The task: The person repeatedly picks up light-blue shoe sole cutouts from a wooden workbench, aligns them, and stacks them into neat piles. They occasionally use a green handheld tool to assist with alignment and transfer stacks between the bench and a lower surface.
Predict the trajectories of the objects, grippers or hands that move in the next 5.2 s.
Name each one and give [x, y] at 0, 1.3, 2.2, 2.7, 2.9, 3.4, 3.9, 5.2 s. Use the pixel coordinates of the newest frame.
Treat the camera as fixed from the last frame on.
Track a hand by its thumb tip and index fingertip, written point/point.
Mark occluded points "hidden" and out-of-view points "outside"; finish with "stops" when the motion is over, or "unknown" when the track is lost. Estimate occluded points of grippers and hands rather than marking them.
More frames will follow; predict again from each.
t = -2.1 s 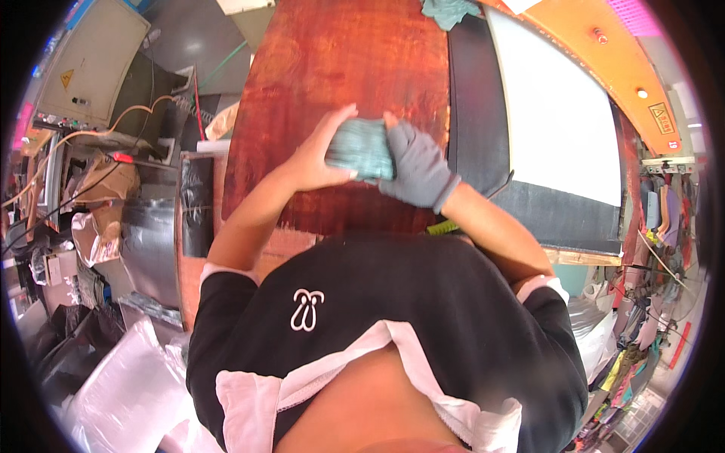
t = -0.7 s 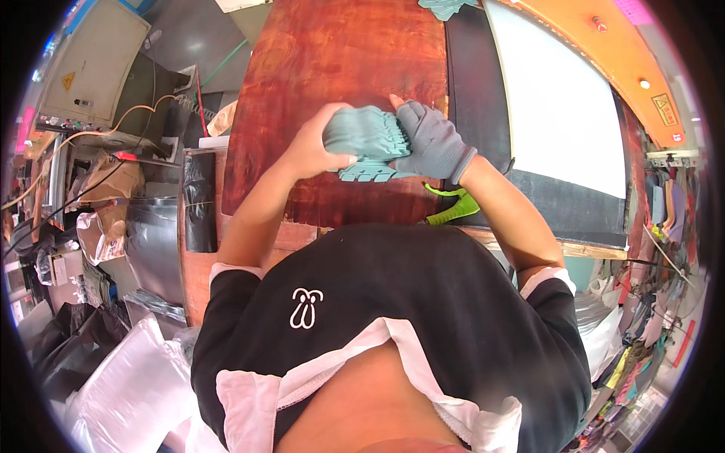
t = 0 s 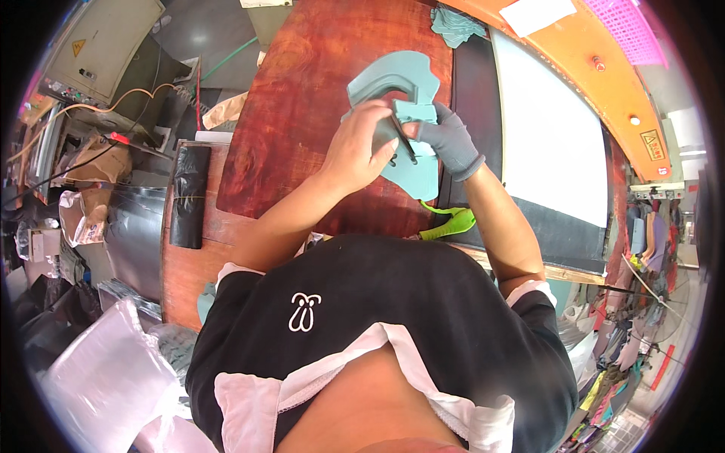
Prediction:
thick stack of light-blue shoe cutouts: [406, 117] [378, 136] [334, 124] [449, 243] [481, 304] [506, 331] [514, 325] [499, 313]
green air blow gun: [451, 223] [451, 223] [375, 236] [476, 356] [450, 380] [440, 384] [443, 387] [429, 373]
left hand: [396, 143]/[386, 106] [347, 122]/[387, 91] [274, 104]/[304, 73] [433, 219]/[464, 189] [494, 292]/[508, 270] [529, 314]/[533, 312] [536, 305]/[533, 314] [523, 280]/[525, 292]
right hand: [405, 126]/[406, 109] [412, 174]/[445, 122] [367, 239]/[362, 225] [491, 355]/[475, 341] [439, 393]/[437, 369] [436, 391]/[439, 389] [437, 384]/[439, 388] [432, 380]/[436, 381]

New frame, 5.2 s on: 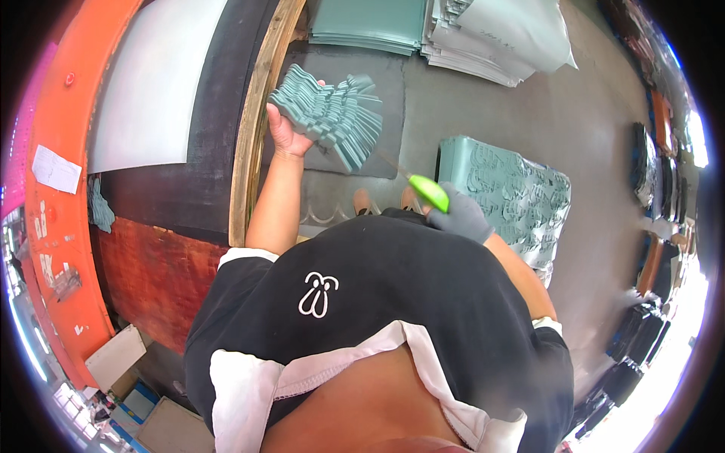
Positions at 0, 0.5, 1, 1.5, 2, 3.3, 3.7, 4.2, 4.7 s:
thick stack of light-blue shoe cutouts: [328, 113] [344, 128] [339, 138] [313, 119] [305, 106] [357, 62] [353, 75] [338, 83] [344, 85]
green air blow gun: [428, 193] [430, 171] [420, 180] [421, 204] [427, 187] [445, 175] [432, 181] [444, 165] [438, 166]
left hand: [264, 106]/[303, 75] [290, 113]/[333, 85] [292, 122]/[342, 97] [251, 100]/[303, 73] [236, 98]/[282, 67] [291, 46]/[326, 33] [308, 57]/[343, 46] [294, 63]/[339, 51] [280, 74]/[310, 60]
right hand: [429, 199]/[441, 183] [421, 196]/[435, 181] [420, 200]/[431, 185] [427, 209]/[434, 193] [424, 206]/[430, 191] [437, 189]/[441, 173] [434, 185]/[438, 173] [437, 177]/[443, 166] [424, 192]/[431, 176]

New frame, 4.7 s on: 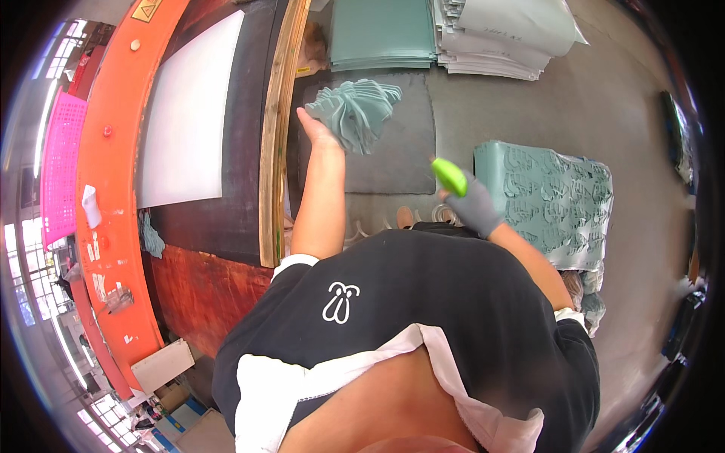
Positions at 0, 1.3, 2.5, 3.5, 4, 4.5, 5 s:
thick stack of light-blue shoe cutouts: [353, 111] [341, 163] [291, 379] [319, 402] [289, 394] [260, 389] [258, 380]
green air blow gun: [450, 176] [467, 183] [244, 265] [211, 365] stops
left hand: [292, 112]/[318, 93] [273, 166]/[306, 130] [282, 411]/[268, 377] [323, 441]/[302, 416] [291, 433]/[269, 411] [255, 426]/[238, 403] [250, 412]/[237, 388]
right hand: [436, 203]/[444, 186] [464, 198]/[459, 181] [261, 272]/[260, 257] [211, 348]/[201, 352] [207, 424]/[228, 416] [193, 430]/[222, 423] [227, 367]/[211, 364]

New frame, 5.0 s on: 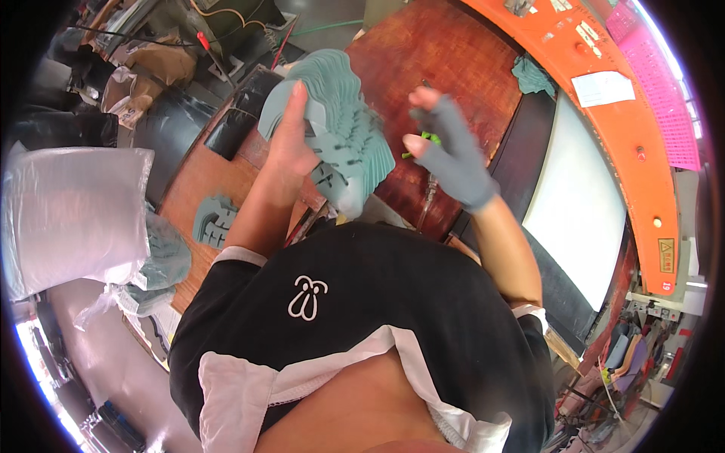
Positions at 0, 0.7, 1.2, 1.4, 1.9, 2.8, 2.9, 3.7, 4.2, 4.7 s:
thick stack of light-blue shoe cutouts: [335, 130] [354, 107] [474, 93] [455, 130] [441, 145] [445, 148] [439, 152] [449, 153] [442, 157] [443, 151]
left hand: [292, 82]/[336, 75] [313, 76]/[353, 64] [463, 87]/[482, 78] [457, 117]/[465, 122] [472, 123]/[486, 87] [413, 149]/[452, 108] [410, 150]/[449, 110] [417, 154]/[442, 108] [409, 162]/[434, 113] [420, 154]/[433, 110]
right hand: [405, 146]/[416, 102] [379, 155]/[392, 110] [476, 148]/[503, 111] [457, 166]/[480, 137] [454, 178]/[473, 144] [454, 181]/[471, 149] [451, 183]/[467, 151] [449, 195]/[491, 158] [456, 181]/[487, 161] [450, 191]/[480, 147]

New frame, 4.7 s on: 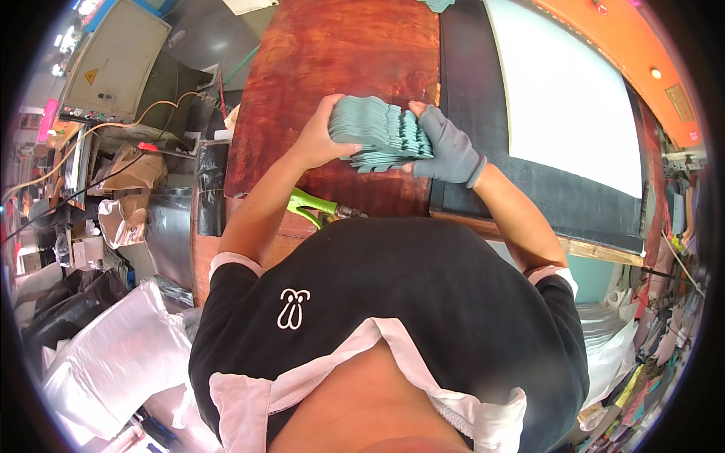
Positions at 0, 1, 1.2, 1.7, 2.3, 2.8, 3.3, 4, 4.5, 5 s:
thick stack of light-blue shoe cutouts: [379, 133] [362, 123] [359, 133] [331, 127] [201, 292] [223, 303] [250, 285] [234, 318] [240, 309] [241, 304]
green air blow gun: [309, 203] [288, 210] [294, 210] [266, 192] [247, 202] stops
left hand: [359, 150]/[347, 98] [324, 206]/[340, 215] [353, 195]/[358, 200] [290, 175]/[293, 180] [247, 224]/[273, 195] [272, 279]/[296, 249] [248, 282]/[257, 254] [243, 307]/[244, 302] [253, 300]/[258, 302] [256, 301]/[267, 299]
right hand: [409, 167]/[414, 105] [387, 121]/[387, 77] [391, 121]/[393, 80] [385, 112]/[383, 59] [229, 236]/[222, 195] [211, 250]/[226, 249] [259, 230]/[269, 227] [230, 288]/[234, 277] [237, 287]/[243, 273] [247, 267]/[259, 277]

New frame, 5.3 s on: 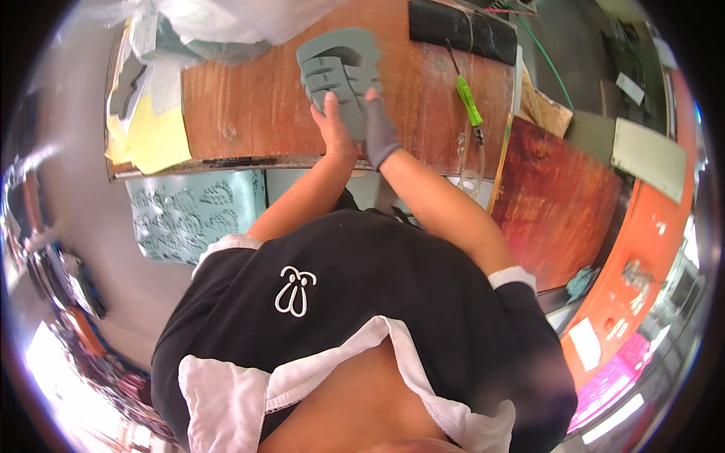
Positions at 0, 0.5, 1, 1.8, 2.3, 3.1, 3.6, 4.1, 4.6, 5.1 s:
thick stack of light-blue shoe cutouts: [340, 77] [386, 99] hidden hidden hidden hidden hidden hidden hidden hidden
loose pile of light-blue shoe cutouts: [581, 281] [581, 281] [581, 281] [572, 270] [579, 267] [516, 253] [514, 259] [517, 252] [530, 251] [549, 271]
left hand: [322, 95]/[321, 94] [447, 124]/[446, 76] [556, 289]/[576, 281] [568, 269]/[578, 275] [575, 261]/[579, 261] [527, 254]/[539, 246] [505, 262]/[514, 260] [533, 248]/[548, 241] [535, 235]/[552, 224] [551, 260]/[570, 255]
right hand: [387, 87]/[359, 94] [523, 192]/[511, 175] [512, 302]/[517, 309] [512, 296]/[518, 306] [512, 292]/[518, 301] [503, 303]/[500, 290] [521, 274]/[508, 262] [512, 272]/[519, 277] [520, 276]/[535, 275] [525, 303]/[552, 297]

